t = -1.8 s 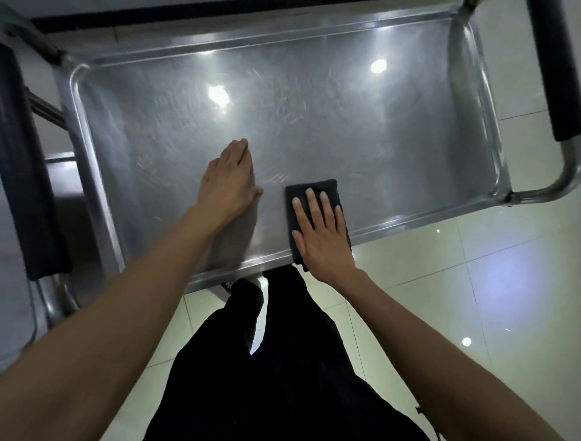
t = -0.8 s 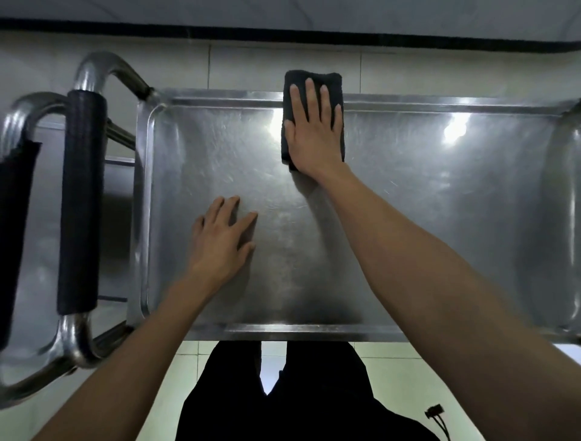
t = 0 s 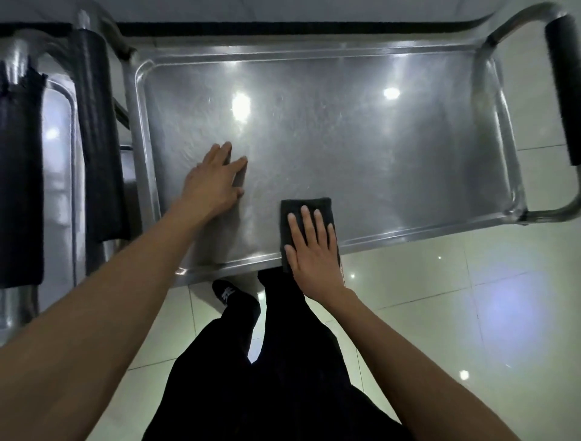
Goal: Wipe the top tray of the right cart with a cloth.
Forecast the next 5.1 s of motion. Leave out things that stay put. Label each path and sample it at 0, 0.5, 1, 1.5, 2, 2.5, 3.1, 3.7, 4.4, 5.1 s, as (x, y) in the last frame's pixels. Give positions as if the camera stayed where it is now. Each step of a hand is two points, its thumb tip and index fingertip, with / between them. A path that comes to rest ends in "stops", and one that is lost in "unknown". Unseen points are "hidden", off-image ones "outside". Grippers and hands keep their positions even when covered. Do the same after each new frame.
dark grey folded cloth: (309, 235) (276, 181) (242, 71) (254, 141) (265, 254) (250, 212) (203, 76) (193, 127) (220, 244) (186, 174)
left hand: (241, 189)/(242, 155) (240, 189)/(226, 157) (237, 188)/(219, 155) (213, 188)/(208, 166) (198, 206)/(205, 176) (198, 201)/(205, 178) (206, 190)/(206, 180) (216, 227)/(210, 214) (237, 312)/(236, 300) (211, 253)/(208, 240)
right hand: (291, 246)/(297, 215) (257, 186)/(259, 155) (224, 73)/(223, 43) (236, 145)/(234, 115) (247, 259)/(249, 228) (233, 212)/(230, 182) (187, 79)/(177, 54) (179, 135)/(160, 112) (208, 260)/(184, 245) (174, 182)/(150, 164)

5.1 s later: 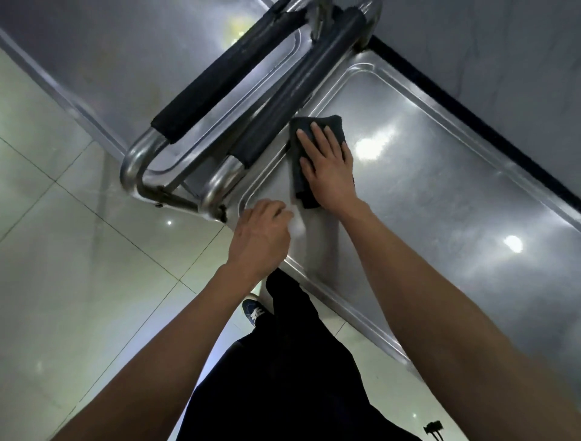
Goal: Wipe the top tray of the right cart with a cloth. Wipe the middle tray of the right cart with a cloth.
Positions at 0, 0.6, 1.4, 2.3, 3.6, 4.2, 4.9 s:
dark grey folded cloth: (319, 161) (371, 95) (326, 269) (249, 354) (295, 250) (276, 224) (294, 239)
left hand: (278, 231)/(286, 220) (311, 205)/(309, 196) (266, 246)/(280, 233) (182, 337)/(203, 316) (249, 248)/(254, 240) (248, 241)/(250, 238) (254, 246)/(260, 237)
right hand: (306, 158)/(303, 132) (357, 90)/(365, 67) (304, 257)/(333, 238) (252, 355)/(262, 327) (292, 248)/(301, 234) (272, 222)/(278, 206) (290, 238)/(296, 222)

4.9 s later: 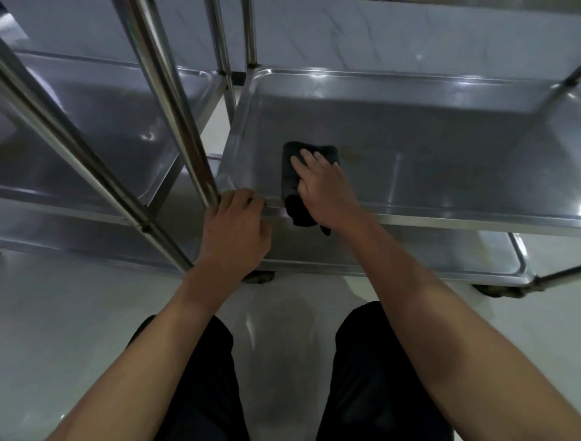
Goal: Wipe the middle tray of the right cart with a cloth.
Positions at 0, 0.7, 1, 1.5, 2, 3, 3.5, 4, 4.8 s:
dark grey folded cloth: (310, 183) (480, 197) (463, 191) (336, 166) (259, 159) (439, 172) (440, 198) (430, 201) (442, 196)
left hand: (258, 223)/(258, 207) (389, 212)/(381, 210) (380, 218)/(377, 206) (269, 204)/(262, 201) (255, 220)/(256, 202) (380, 213)/(369, 204) (381, 219)/(367, 216) (363, 238)/(360, 224) (391, 222)/(387, 208)
right hand: (303, 181)/(296, 155) (478, 194)/(475, 169) (459, 184)/(458, 162) (325, 162)/(326, 140) (248, 153)/(242, 132) (434, 167)/(434, 146) (442, 192)/(436, 168) (422, 196)/(425, 169) (432, 186)/(437, 160)

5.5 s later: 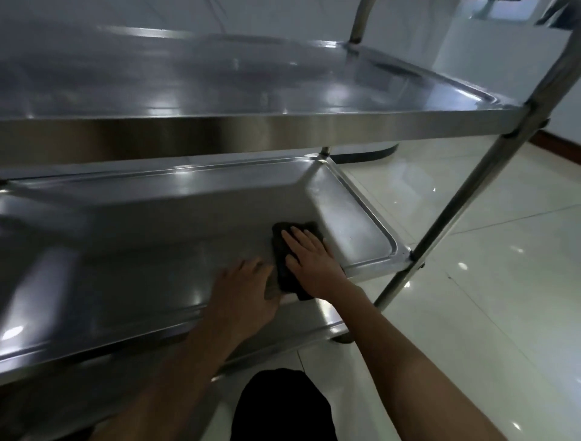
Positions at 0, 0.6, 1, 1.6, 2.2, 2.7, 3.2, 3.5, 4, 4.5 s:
dark grey folded cloth: (299, 258) (361, 236) (360, 234) (267, 245) (207, 242) (322, 217) (365, 226) (380, 248) (339, 264) (296, 279)
left hand: (285, 290)/(273, 265) (332, 278)/(320, 266) (322, 271)/(309, 263) (186, 276)/(182, 274) (179, 283)/(173, 277) (289, 263)/(280, 258) (309, 286)/(285, 250) (310, 288)/(286, 252) (295, 295)/(279, 256) (254, 304)/(250, 281)
right hand: (289, 255)/(285, 229) (353, 231)/(350, 210) (351, 231)/(348, 211) (247, 240)/(245, 216) (190, 239)/(184, 218) (311, 210)/(311, 195) (356, 219)/(355, 204) (370, 242)/(368, 225) (326, 260)/(328, 241) (286, 301)/(286, 267)

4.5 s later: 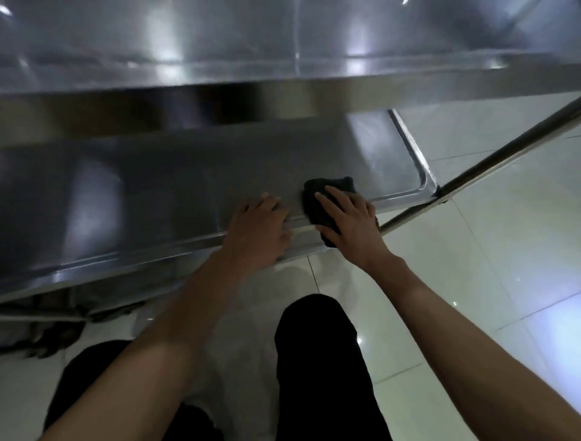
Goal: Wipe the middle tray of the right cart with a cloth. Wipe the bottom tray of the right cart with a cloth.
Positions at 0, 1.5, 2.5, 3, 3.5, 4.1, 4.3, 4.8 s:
dark grey folded cloth: (330, 208) outside outside outside outside outside outside outside
left hand: (295, 231)/(287, 208) outside outside outside outside outside outside outside
right hand: (319, 228)/(321, 196) outside outside outside outside outside outside outside

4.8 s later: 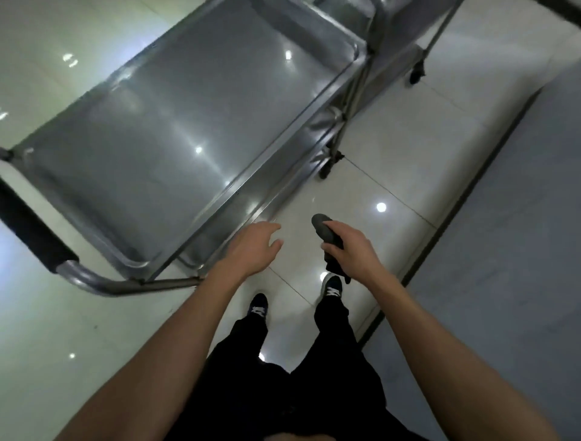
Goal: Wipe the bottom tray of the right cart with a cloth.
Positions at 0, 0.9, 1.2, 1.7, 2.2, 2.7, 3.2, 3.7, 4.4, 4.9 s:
dark grey folded cloth: (331, 246) (307, 238) (293, 224) (235, 210) (234, 218) (233, 220) (204, 248) (212, 238) (265, 178) (254, 184)
left hand: (280, 241)/(277, 230) (265, 269)/(254, 262) (256, 257)/(248, 251) (224, 252)/(216, 246) (220, 253)/(216, 250) (215, 264)/(214, 268) (214, 276)/(211, 273) (219, 270)/(214, 269) (240, 227)/(237, 226) (222, 241)/(219, 241)
right hand: (324, 246)/(323, 227) (301, 243)/(290, 233) (288, 228)/(276, 216) (232, 216)/(224, 202) (228, 220)/(217, 213) (227, 224)/(213, 220) (198, 254)/(184, 251) (206, 245)/(193, 240) (260, 181)/(251, 173) (248, 186)/(238, 178)

